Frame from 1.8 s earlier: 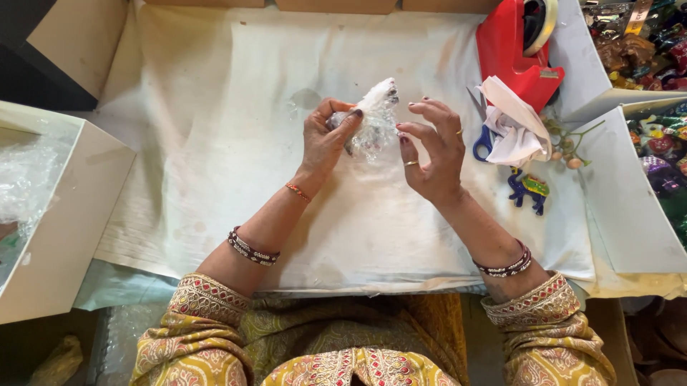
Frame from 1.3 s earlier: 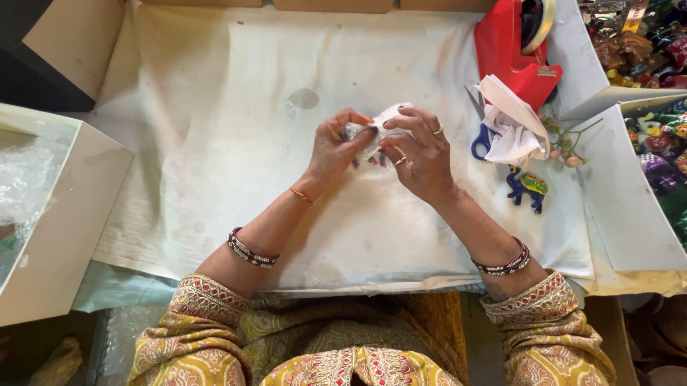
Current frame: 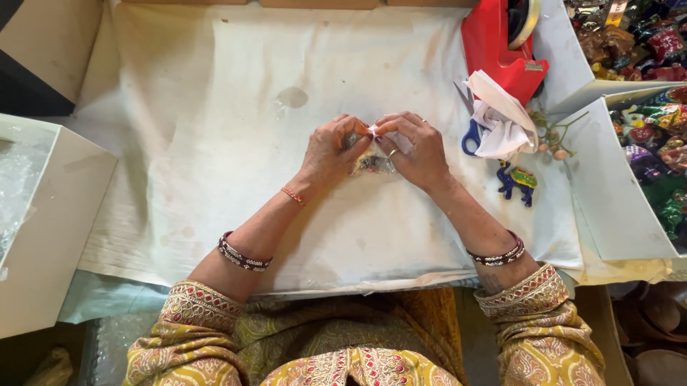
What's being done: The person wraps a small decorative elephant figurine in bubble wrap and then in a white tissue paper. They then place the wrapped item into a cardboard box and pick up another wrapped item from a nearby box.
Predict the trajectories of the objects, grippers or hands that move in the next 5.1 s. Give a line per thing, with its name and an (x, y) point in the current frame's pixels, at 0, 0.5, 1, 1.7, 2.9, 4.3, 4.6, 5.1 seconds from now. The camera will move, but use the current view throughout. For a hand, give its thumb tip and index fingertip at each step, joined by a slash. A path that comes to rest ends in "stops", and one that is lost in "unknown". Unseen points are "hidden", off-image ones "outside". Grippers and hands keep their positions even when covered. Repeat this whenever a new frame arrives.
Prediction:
bubble-wrapped elephant figurine: (370, 153) (376, 144) (378, 146) (367, 132) (372, 142) stops
pinkish-white cloth: (500, 118) (500, 118) (499, 149) (496, 151) (518, 136) stops
strip of clear tape: hidden hidden hidden hidden (534, 58) (542, 81) (535, 93) (538, 94)
left hand: (367, 139)/(363, 135) (364, 134)/(361, 133) (366, 136)/(362, 132) (352, 123)/(353, 122) (359, 132)/(352, 125) stops
right hand: (380, 139)/(379, 132) (419, 114)/(420, 103) (508, 112)/(516, 112) (512, 99)/(519, 108) (539, 62)/(543, 72) (549, 84)/(545, 89) (537, 94)/(535, 99) (542, 93)/(539, 98)

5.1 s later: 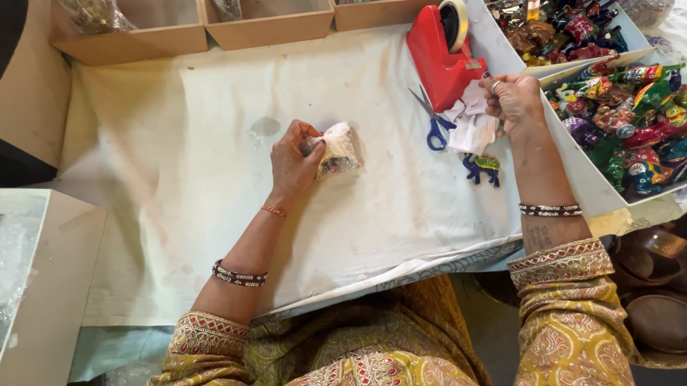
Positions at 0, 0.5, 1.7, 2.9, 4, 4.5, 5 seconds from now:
bubble-wrapped elephant figurine: (336, 150) (337, 150) (347, 150) (350, 156) (352, 150) (348, 155) (346, 155)
pinkish-white cloth: (471, 120) (471, 120) (424, 117) (459, 132) stops
strip of clear tape: (481, 79) (481, 85) (348, 121) hidden (346, 140) (342, 145) hidden
left hand: (321, 141)/(315, 136) (322, 143)/(315, 138) (339, 149)/(334, 115) (340, 150)/(336, 129) (344, 151)/(342, 139) (336, 150)/(338, 141) (332, 151)/(336, 144)
right hand: (484, 78)/(483, 82) (480, 88)/(483, 90) (358, 116)/(355, 121) (579, 44)/(582, 49) (352, 139)/(353, 151) (347, 142)/(348, 155) (343, 146)/(347, 157)

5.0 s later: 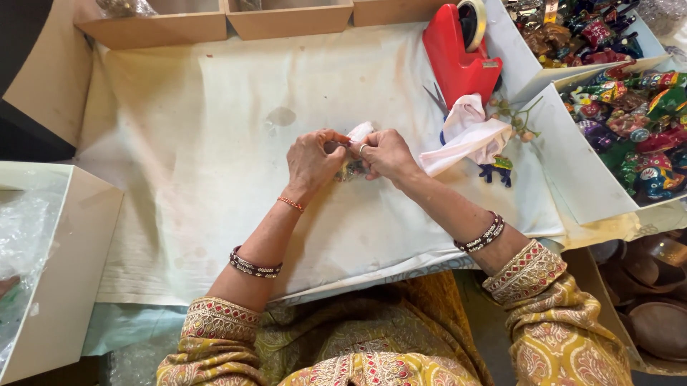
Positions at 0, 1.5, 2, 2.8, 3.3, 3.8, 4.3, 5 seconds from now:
bubble-wrapped elephant figurine: (355, 152) (358, 152) (357, 147) (338, 124) (349, 131) (333, 121) (338, 112) (345, 109)
left hand: (341, 148)/(345, 141) (338, 152)/(343, 140) (365, 167)/(347, 126) (315, 115)/(338, 122) (333, 120)/(336, 107) (313, 114)/(318, 114) (318, 125)/(314, 118) (335, 130)/(341, 109)
right hand: (353, 143)/(356, 155) (368, 110)/(373, 117) (372, 113)/(374, 116) (369, 113)/(356, 111) (373, 112)/(362, 112) (378, 106)/(363, 104) (367, 114)/(365, 96) (375, 107)/(356, 114)

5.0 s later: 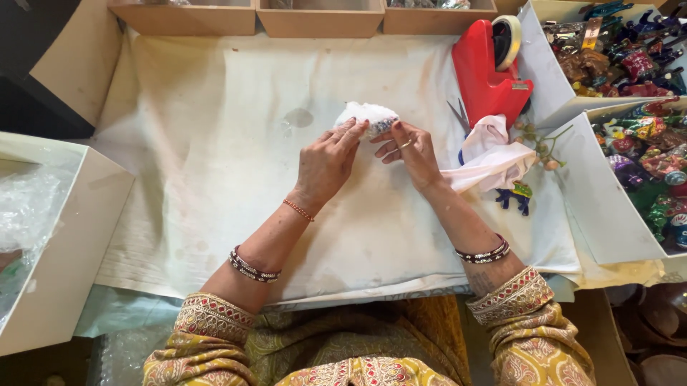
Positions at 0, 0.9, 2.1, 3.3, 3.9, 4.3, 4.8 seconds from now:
bubble-wrapped elephant figurine: (367, 120) (426, 49) outside stops
left hand: (355, 140)/(364, 120) (378, 167)/(372, 159) (380, 165)/(377, 153) (380, 166)/(377, 157) (396, 265)/(407, 220) (389, 258)/(406, 245) (354, 134)/(347, 107)
right hand: (398, 122)/(377, 127) (459, 44)/(448, 45) (424, 9)/(425, 7) (388, 100)/(394, 77) (389, 110)/(392, 86) (390, 112)/(395, 89) (390, 118)/(396, 95)

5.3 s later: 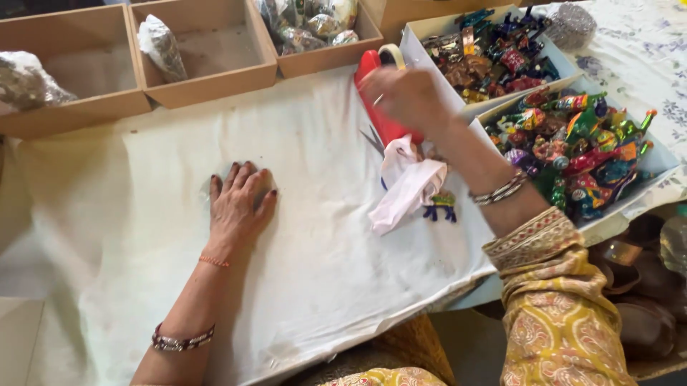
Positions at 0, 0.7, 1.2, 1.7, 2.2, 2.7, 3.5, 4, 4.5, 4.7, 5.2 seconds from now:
bubble-wrapped elephant figurine: outside outside outside outside outside outside (329, 2) outside outside outside outside
left hand: (272, 195)/(263, 172) (271, 197)/(260, 177) (275, 199)/(263, 178) (279, 198)/(265, 178) (285, 200)/(272, 177) (286, 199)/(272, 178) (287, 200)/(274, 178) (289, 198)/(277, 176) (288, 200)/(276, 177) (288, 200)/(276, 178) (292, 203)/(279, 182)
right hand: (379, 101)/(370, 98) (501, 7)/outside outside outside (319, 20)/outside (326, 12)/(324, 1) (339, 8)/outside (343, 11)/outside (326, 2)/outside outside outside

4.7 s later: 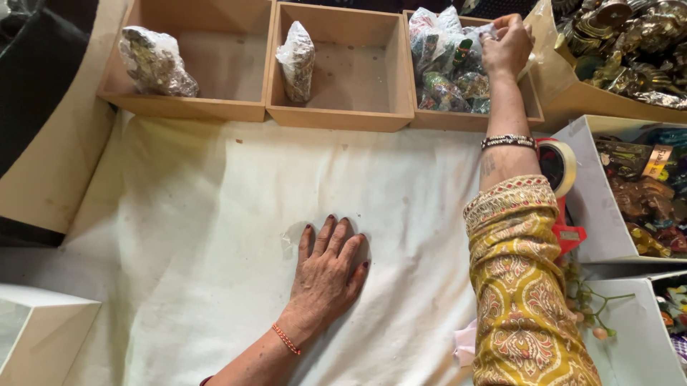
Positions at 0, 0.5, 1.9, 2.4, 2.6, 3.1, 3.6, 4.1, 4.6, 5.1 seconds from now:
bubble-wrapped elephant figurine: (482, 35) (479, 16) (396, 145) (511, 25) (500, 30) (495, 43) (488, 47) (500, 36) (486, 36) (479, 50)
left hand: (362, 266)/(358, 236) (366, 273)/(360, 244) (339, 252)/(309, 213) (341, 254)/(328, 218) (341, 254)/(331, 219) (340, 253)/(338, 230) (340, 253)/(342, 238) (342, 256)/(344, 245) (344, 259)/(346, 249) (345, 258)/(348, 250)
right hand: (485, 36)/(498, 26) (504, 16)/(513, 7) (443, 150)/(438, 132) (528, 28)/(534, 14) (522, 33)/(525, 21) (524, 27)/(516, 32) (506, 49)/(512, 44) (486, 56)/(477, 45) (504, 42)/(508, 28) (499, 63)/(487, 2)

